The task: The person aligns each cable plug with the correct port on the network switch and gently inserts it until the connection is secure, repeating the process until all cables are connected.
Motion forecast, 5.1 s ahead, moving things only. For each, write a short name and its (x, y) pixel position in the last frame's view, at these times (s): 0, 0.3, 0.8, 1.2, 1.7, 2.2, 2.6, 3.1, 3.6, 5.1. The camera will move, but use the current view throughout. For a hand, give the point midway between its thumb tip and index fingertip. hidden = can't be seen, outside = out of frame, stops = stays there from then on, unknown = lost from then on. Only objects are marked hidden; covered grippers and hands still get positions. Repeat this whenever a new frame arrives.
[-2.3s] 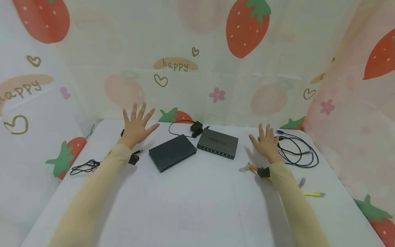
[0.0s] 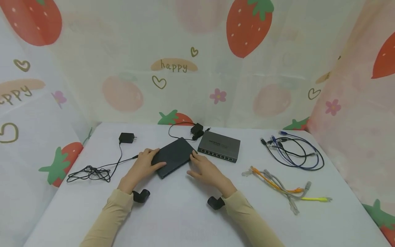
left hand: (163, 154) (163, 156) (163, 161) (166, 163) (169, 165) (167, 153) (171, 141) (172, 141) (168, 143) (152, 146)
right hand: (187, 161) (187, 158) (186, 155) (184, 154) (186, 151) (183, 161) (184, 165) (185, 164) (187, 164) (189, 161)

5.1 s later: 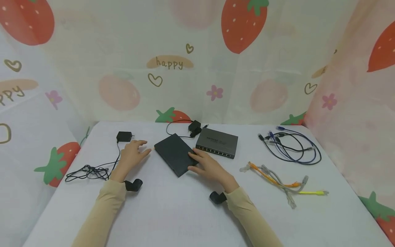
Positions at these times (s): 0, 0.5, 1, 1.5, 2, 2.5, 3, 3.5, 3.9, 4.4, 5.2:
black power adapter with cord: (95, 172) (92, 171) (92, 171) (95, 173) (102, 180) (104, 183) (110, 184) (115, 183) stops
left hand: (150, 144) (138, 153) (138, 155) (142, 156) (152, 161) (157, 166) (164, 171) (168, 173) stops

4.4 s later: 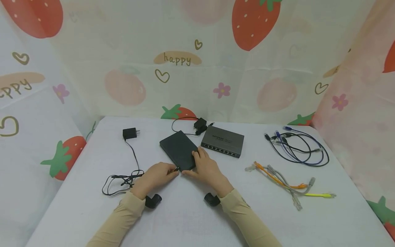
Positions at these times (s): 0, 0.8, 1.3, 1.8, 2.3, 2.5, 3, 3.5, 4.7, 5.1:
black network switch: (180, 150) (181, 150) (181, 151) (181, 151) (182, 151) (182, 151) (182, 151) (180, 151) (174, 150) (171, 149)
black power adapter with cord: (123, 180) (123, 180) (124, 180) (125, 180) (124, 180) (124, 180) (124, 180) (117, 179) (110, 178) (108, 178)
left hand: (176, 171) (176, 170) (177, 169) (177, 169) (176, 170) (174, 170) (173, 168) (167, 166) (157, 161) (154, 159)
right hand: (187, 159) (186, 159) (187, 159) (188, 158) (192, 154) (196, 153) (197, 155) (194, 158) (186, 161) (183, 163)

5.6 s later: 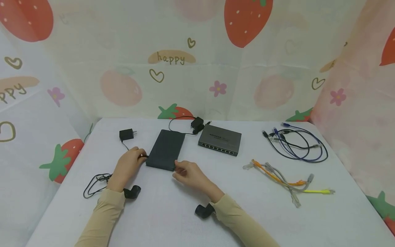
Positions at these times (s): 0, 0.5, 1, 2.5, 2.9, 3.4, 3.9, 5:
short gray ethernet cable: (288, 183) (288, 183) (288, 183) (284, 181) (279, 181) (263, 178) (255, 177) (266, 169)
short orange ethernet cable: (279, 179) (279, 179) (279, 179) (268, 178) (264, 177) (249, 173) (241, 172) (238, 174)
short yellow ethernet cable: (302, 191) (302, 191) (302, 191) (305, 191) (300, 191) (291, 190) (286, 190) (284, 188)
short gray ethernet cable: (277, 177) (277, 177) (277, 177) (266, 175) (259, 175) (259, 177) (261, 177) (264, 177)
left hand: (148, 155) (150, 149) (170, 156) (169, 153) stops
right hand: (174, 165) (180, 165) (206, 151) (254, 168) (248, 169) (233, 165) (226, 164) (241, 143)

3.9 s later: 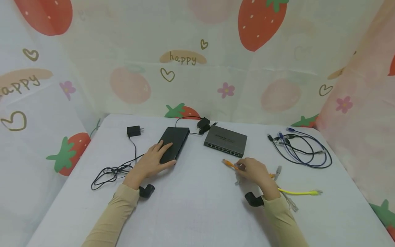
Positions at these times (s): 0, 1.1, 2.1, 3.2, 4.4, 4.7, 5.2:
short gray ethernet cable: (261, 179) (273, 172) (231, 169) (202, 170) (204, 168) (201, 166) (199, 164)
right hand: (232, 165) (248, 144) (206, 145) (184, 146) (182, 158) (178, 159) (176, 159)

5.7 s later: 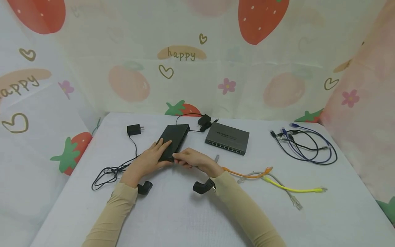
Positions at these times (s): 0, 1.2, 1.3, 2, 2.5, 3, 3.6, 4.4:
short orange ethernet cable: (247, 176) (247, 176) (247, 176) (247, 176) (247, 176) (246, 176) (250, 166) (246, 167)
right hand: (174, 158) (176, 158) (176, 158) (201, 147) (223, 163) (221, 168) (225, 153) (218, 134)

